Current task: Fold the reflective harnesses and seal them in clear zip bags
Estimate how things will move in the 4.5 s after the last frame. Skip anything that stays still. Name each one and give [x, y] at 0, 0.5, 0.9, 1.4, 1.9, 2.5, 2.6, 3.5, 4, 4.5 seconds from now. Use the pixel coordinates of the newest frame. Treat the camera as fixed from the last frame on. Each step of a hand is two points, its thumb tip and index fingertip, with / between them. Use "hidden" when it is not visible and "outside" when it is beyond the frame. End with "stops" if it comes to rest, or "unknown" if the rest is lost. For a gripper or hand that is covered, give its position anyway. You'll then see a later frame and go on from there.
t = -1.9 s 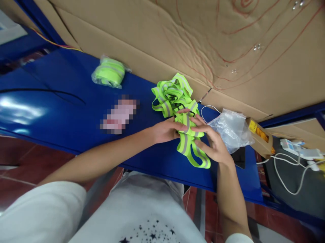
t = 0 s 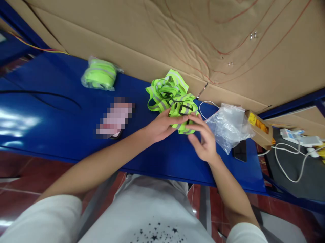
neon green reflective harness: [184, 117] [189, 122] [190, 121] [185, 114] [189, 117] [185, 111] [186, 111] [186, 116] [191, 120] [188, 117]
clear zip bag: [227, 128] [227, 128] [227, 128] [220, 116] [206, 111] [215, 107] [218, 107] [207, 117] [206, 117] [196, 126]
left hand: [191, 118]/[191, 110] [195, 129]/[196, 110] [195, 128]/[195, 109] [190, 118]/[188, 104] [190, 124]/[191, 107] [189, 116]/[187, 103] [190, 116]/[186, 101] [192, 125]/[187, 107] [191, 128]/[186, 115] [192, 130]/[186, 116]
right hand: [191, 134]/[188, 124] [192, 126]/[195, 113] [212, 115]/[202, 115] [203, 123]/[203, 123] [199, 121]/[196, 124] [204, 118]/[202, 121] [202, 119]/[201, 121] [196, 121]/[198, 118] [202, 124]/[202, 122] [198, 127]/[202, 118]

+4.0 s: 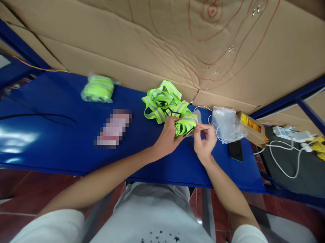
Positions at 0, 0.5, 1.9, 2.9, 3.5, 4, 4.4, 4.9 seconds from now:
neon green reflective harness: [185, 125] [182, 123] [177, 147] [172, 150] [168, 169] [167, 162] stops
clear zip bag: [194, 122] [185, 130] [174, 142] [170, 145] [169, 168] [165, 160] [165, 157] [165, 157]
left hand: [186, 133]/[181, 121] [187, 134]/[181, 122] [190, 136]/[193, 126] [177, 129]/[180, 124] [186, 150]/[184, 155] [182, 136]/[181, 141] [178, 133]/[182, 139] [179, 135]/[178, 138]
right hand: [196, 128]/[196, 126] [192, 132]/[195, 123] [193, 138]/[189, 128] [190, 135]/[190, 131] [181, 145]/[182, 146] [184, 137]/[181, 138] [182, 143]/[183, 142] [181, 142]/[183, 143]

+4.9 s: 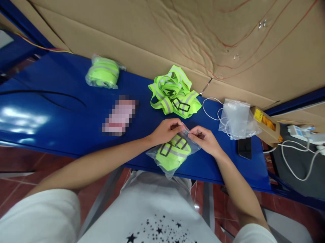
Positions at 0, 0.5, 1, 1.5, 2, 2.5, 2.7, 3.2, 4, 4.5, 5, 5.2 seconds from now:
neon green reflective harness: [173, 152] [173, 153] [172, 154] [172, 154] [172, 154] [172, 154] [174, 148] [174, 146] [173, 141] [173, 143] stops
clear zip bag: [174, 150] [174, 151] [173, 151] [173, 152] [173, 152] [173, 152] [174, 146] [174, 143] [174, 138] [174, 139] stops
left hand: [187, 128]/[185, 131] [188, 131]/[186, 132] [188, 132]/[186, 133] [189, 134]/[186, 134] [188, 134]/[187, 134] [188, 133]/[187, 133] [188, 128]/[186, 128] [186, 125]/[185, 125] [185, 119]/[181, 121] [186, 120]/[182, 122] stops
right hand: [188, 135]/[189, 136] [187, 135]/[188, 135] [189, 135]/[188, 136] [189, 136]/[188, 136] [188, 135]/[189, 137] [188, 134]/[188, 135] [191, 132]/[192, 133] [195, 131]/[197, 133] [198, 128]/[198, 130] [198, 130]/[199, 132] stops

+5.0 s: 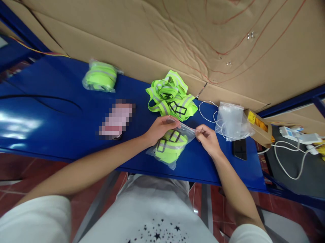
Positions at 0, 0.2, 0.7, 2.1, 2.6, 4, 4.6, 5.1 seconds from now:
neon green reflective harness: [171, 146] [170, 147] [171, 148] [126, 70] [123, 71] stops
clear zip bag: [172, 142] [171, 143] [171, 145] [125, 61] [121, 64] stops
neon green reflective harness: [170, 89] [170, 89] [170, 89] [170, 89] [174, 92] [176, 131] [186, 149] [184, 148]
left hand: [183, 123]/[180, 125] [183, 124]/[180, 126] [184, 126]/[181, 127] [136, 58]/[107, 26] [171, 96]/[176, 84] unknown
right hand: [194, 131]/[196, 135] [194, 133]/[196, 135] [192, 133]/[194, 136] [205, 122]/[203, 127] [192, 129]/[192, 132] [186, 150]/[178, 146] [193, 166]/[190, 171] [193, 169]/[192, 153]

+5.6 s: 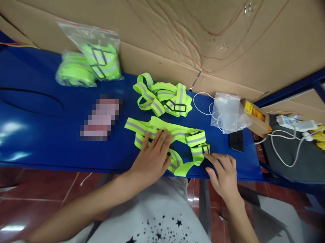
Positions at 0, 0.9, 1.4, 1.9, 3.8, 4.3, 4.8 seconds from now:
neon green reflective harness: [170, 142] [176, 156] [193, 154] [198, 162] [167, 114] [165, 120] [184, 128]
left hand: [173, 154]/[175, 135] [191, 137]/[192, 127] [178, 118]/[176, 110] [187, 132]/[194, 123] unknown
right hand: [206, 165]/[204, 154] [211, 153]/[213, 137] [187, 134]/[189, 112] [194, 139]/[200, 110] [307, 138]/[300, 143] [276, 152]/[278, 142] [210, 142]/[204, 134]

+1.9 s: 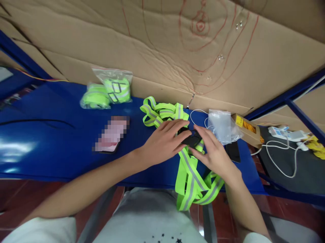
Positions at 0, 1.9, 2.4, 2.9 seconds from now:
neon green reflective harness: [194, 169] [168, 128] [166, 134] [182, 141]
right hand: [190, 149]/[193, 125] [292, 146]/[288, 151] [265, 160]/[266, 150] [207, 153]/[201, 146]

